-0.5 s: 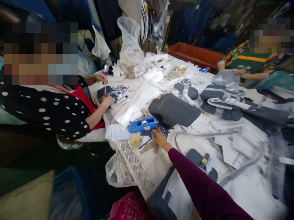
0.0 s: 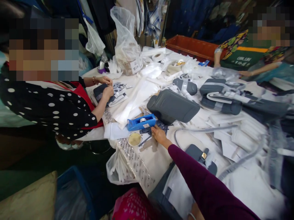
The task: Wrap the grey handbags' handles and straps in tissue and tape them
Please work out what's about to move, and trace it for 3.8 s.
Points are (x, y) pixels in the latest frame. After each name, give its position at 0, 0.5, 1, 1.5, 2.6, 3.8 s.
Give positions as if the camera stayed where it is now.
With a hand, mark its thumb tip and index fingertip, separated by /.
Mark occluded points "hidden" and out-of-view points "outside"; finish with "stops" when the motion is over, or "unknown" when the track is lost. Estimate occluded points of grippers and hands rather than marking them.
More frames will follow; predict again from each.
white tissue piece: hidden (212, 205) (220, 212) (220, 212) (212, 218) outside
brown paper strip: (154, 142) (208, 164) outside (213, 214) (210, 205) hidden
right hand: (154, 133)/(152, 132) (222, 178)/(224, 179) outside (219, 219)/outside (215, 205)/(216, 210) (214, 210)/(211, 211)

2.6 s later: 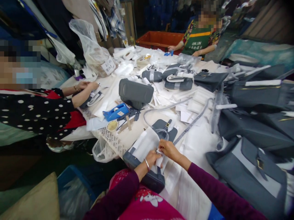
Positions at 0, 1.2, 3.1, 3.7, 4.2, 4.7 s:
clear tape piece: hidden hidden outside (182, 186) (163, 151) (163, 150)
right hand: (162, 150)/(161, 152) (159, 152)/(158, 154) outside (187, 190)/(183, 192) (165, 153)/(165, 155) (165, 152)/(164, 153)

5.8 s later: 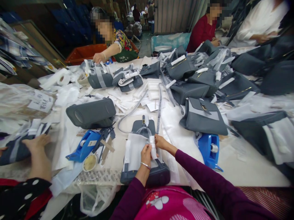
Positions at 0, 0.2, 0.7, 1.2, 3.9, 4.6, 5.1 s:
grey handbag: (142, 156) (141, 156) (141, 160) (139, 163) stops
long grey strap: (130, 112) (130, 112) (130, 112) (130, 112) (123, 132) (121, 152) (114, 138)
left hand: (152, 144)/(152, 146) (152, 144)/(152, 145) (150, 146)/(150, 147) (85, 123)/(95, 126) (115, 158)/(119, 154) (37, 151)/(42, 146) (93, 173)/(99, 159)
right hand: (156, 146)/(154, 141) (154, 145)/(154, 140) (147, 145)/(149, 143) (158, 144)/(159, 141) (111, 151)/(108, 154) (127, 122)/(124, 120) (131, 134)/(130, 135)

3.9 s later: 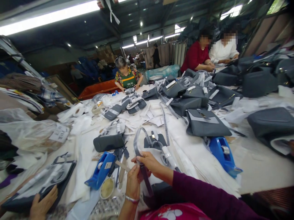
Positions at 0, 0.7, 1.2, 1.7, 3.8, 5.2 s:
long grey strap: (137, 150) (136, 173) (129, 157) (151, 144) (150, 140) (148, 143)
left hand: (141, 164)/(142, 162) (74, 168)/(78, 163) (127, 176)/(129, 165) (154, 145)/(156, 145) unknown
right hand: (137, 157)/(134, 161) (142, 136)/(140, 134) (149, 144)/(147, 146) (157, 157)/(155, 163) (150, 151)/(149, 153) unknown

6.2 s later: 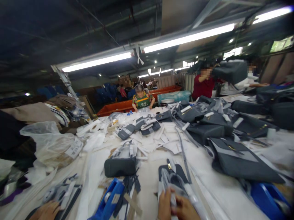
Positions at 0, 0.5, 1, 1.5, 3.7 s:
long grey strap: (166, 185) (170, 185) (173, 192) (172, 194) hidden

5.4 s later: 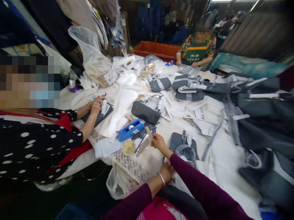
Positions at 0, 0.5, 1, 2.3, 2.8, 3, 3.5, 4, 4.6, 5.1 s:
long grey strap: hidden (178, 162) (175, 162) (170, 165) (169, 163) (169, 165) (169, 161) (174, 162) hidden hidden
white tissue piece: (168, 164) (177, 163) (175, 164) (172, 172) (171, 171) (171, 172) (170, 168) (175, 167) hidden hidden
brown paper strip: (149, 134) (188, 177) (179, 170) (171, 164) hidden hidden hidden hidden hidden hidden
left hand: (179, 168)/(177, 168) (179, 166)/(175, 166) (176, 166)/(170, 164) (177, 168)/(176, 172) (176, 167)/(176, 169) (176, 168)/(176, 170) (174, 168)/(174, 170) (178, 168)/(176, 168) unknown
right hand: (153, 141)/(153, 141) (196, 185)/(198, 189) (179, 170)/(180, 173) (173, 161)/(171, 163) (173, 162)/(168, 160) (171, 161)/(169, 163) (175, 168)/(172, 170) (187, 168)/(178, 162) outside outside

